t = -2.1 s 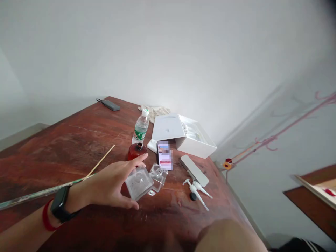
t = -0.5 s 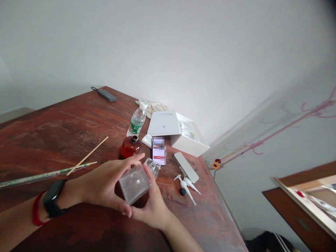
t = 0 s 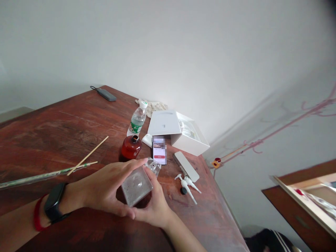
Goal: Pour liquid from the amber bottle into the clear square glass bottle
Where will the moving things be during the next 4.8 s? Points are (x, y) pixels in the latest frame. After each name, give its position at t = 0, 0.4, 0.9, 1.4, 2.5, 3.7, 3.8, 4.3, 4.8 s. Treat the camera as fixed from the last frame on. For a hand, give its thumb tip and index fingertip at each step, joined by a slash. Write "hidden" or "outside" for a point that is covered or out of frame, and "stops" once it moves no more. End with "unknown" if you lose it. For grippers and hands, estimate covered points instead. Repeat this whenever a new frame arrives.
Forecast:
left hand: (133, 225)/(147, 159) (133, 224)/(147, 162) (135, 214)/(146, 158) (132, 211)/(145, 158) (132, 209)/(143, 159) (134, 210)/(144, 160) (135, 211)/(145, 160) (136, 218)/(143, 158) (137, 222)/(143, 156)

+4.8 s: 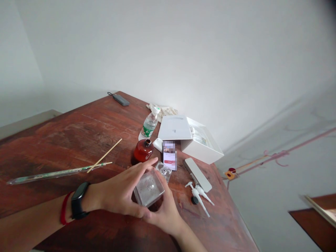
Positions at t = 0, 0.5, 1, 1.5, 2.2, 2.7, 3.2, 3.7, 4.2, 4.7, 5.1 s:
clear square glass bottle: (149, 188) (155, 188) (156, 188) (158, 189) (163, 185) (160, 185) (157, 186) (155, 188) (152, 191) (159, 190) (174, 184)
round amber bottle: (143, 150) (143, 150) (143, 150) (143, 150) (143, 150) (143, 150) (143, 150) (142, 152) (142, 151) (144, 161) (145, 161)
left hand: (150, 226)/(155, 160) (148, 217)/(157, 160) (150, 199)/(157, 161) (149, 200)/(160, 164) (130, 148)/(130, 160) (131, 142)/(129, 158) (126, 139)/(128, 152) (143, 161)/(140, 143) (146, 164)/(143, 143) (148, 178)/(149, 151) (149, 177)/(149, 149)
right hand: (138, 222)/(151, 171) (153, 224)/(153, 168) (154, 223)/(156, 164) (162, 226)/(154, 163) (168, 214)/(162, 175) (165, 212)/(156, 174) (164, 212)/(153, 175) (160, 215)/(150, 174) (154, 219)/(151, 174) (162, 223)/(159, 171) (178, 211)/(174, 164)

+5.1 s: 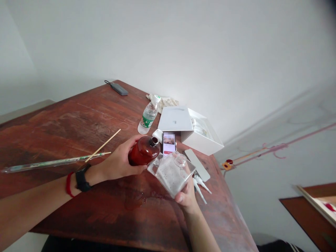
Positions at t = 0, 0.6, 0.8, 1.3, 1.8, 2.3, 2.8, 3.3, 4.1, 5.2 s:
clear square glass bottle: (174, 174) (176, 167) (177, 164) (178, 161) (180, 162) (178, 166) (177, 166) (175, 167) (174, 167) (171, 167)
left hand: (149, 167)/(149, 139) (146, 163)/(147, 137) (145, 167)/(147, 138) (149, 167)/(149, 143) (149, 164)/(145, 141) (147, 164)/(144, 142) (146, 162)/(143, 143) (144, 162)/(143, 143) (146, 162)/(144, 143) (141, 162)/(143, 143)
right hand: (178, 200)/(175, 155) (177, 190)/(177, 149) (181, 182)/(179, 147) (185, 172)/(178, 147) (190, 175)/(176, 149) (184, 185)/(173, 152) (185, 186)/(174, 151) (182, 187)/(173, 151) (181, 187)/(172, 152) (178, 187)/(170, 152)

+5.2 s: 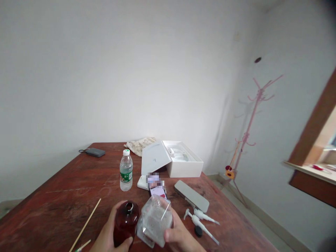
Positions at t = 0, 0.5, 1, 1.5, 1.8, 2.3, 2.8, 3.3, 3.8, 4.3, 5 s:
left hand: (128, 233)/(126, 205) (126, 238)/(126, 205) (131, 246)/(129, 208) (134, 241)/(130, 207) (135, 243)/(131, 208) (137, 245)/(131, 207) stops
right hand: (167, 245)/(154, 201) (166, 245)/(153, 203) (167, 246)/(151, 205) (163, 245)/(152, 204) (163, 244)/(153, 203) (161, 243)/(152, 202) (160, 247)/(152, 206) (161, 247)/(152, 205) (159, 251)/(152, 209) stops

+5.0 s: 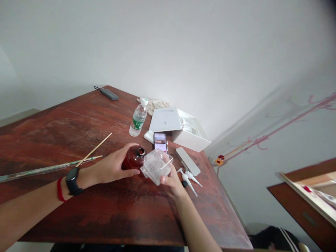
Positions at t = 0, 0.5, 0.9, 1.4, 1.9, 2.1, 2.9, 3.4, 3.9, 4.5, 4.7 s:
clear square glass bottle: (158, 167) (158, 166) (159, 166) (168, 160) (166, 164) (168, 163) (169, 163) (167, 163) stops
round amber bottle: (133, 159) (134, 159) (134, 159) (136, 168) (134, 165) (135, 166) (134, 164) (135, 166) stops
left hand: (141, 172)/(140, 147) (141, 172)/(140, 147) (141, 173)/(140, 147) (139, 186)/(145, 162) (140, 179)/(146, 159) (141, 184)/(146, 161) (143, 180)/(145, 156) (143, 183)/(145, 156) stops
right hand: (159, 182)/(157, 154) (160, 182)/(156, 155) (162, 179)/(158, 154) (174, 171)/(170, 146) (170, 177)/(167, 148) (171, 175)/(170, 149) (174, 177)/(172, 150) (168, 182)/(170, 151) (166, 179)/(170, 152) stops

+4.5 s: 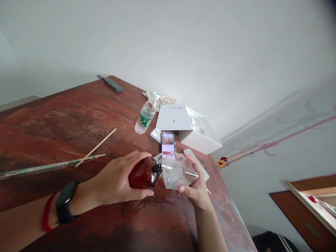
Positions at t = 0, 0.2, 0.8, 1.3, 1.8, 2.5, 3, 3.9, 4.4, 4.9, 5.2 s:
clear square glass bottle: (179, 172) (179, 172) (179, 172) (179, 170) (180, 171) (179, 167) (178, 162) (178, 160) (182, 164) stops
right hand: (177, 189)/(181, 157) (178, 189)/(184, 156) (175, 189)/(183, 157) (176, 187)/(186, 154) (176, 186)/(191, 151) (174, 181)/(184, 150) (176, 177)/(182, 145) (175, 178)/(181, 142) (179, 182)/(184, 146) (178, 183)/(185, 146) (178, 182)/(187, 146)

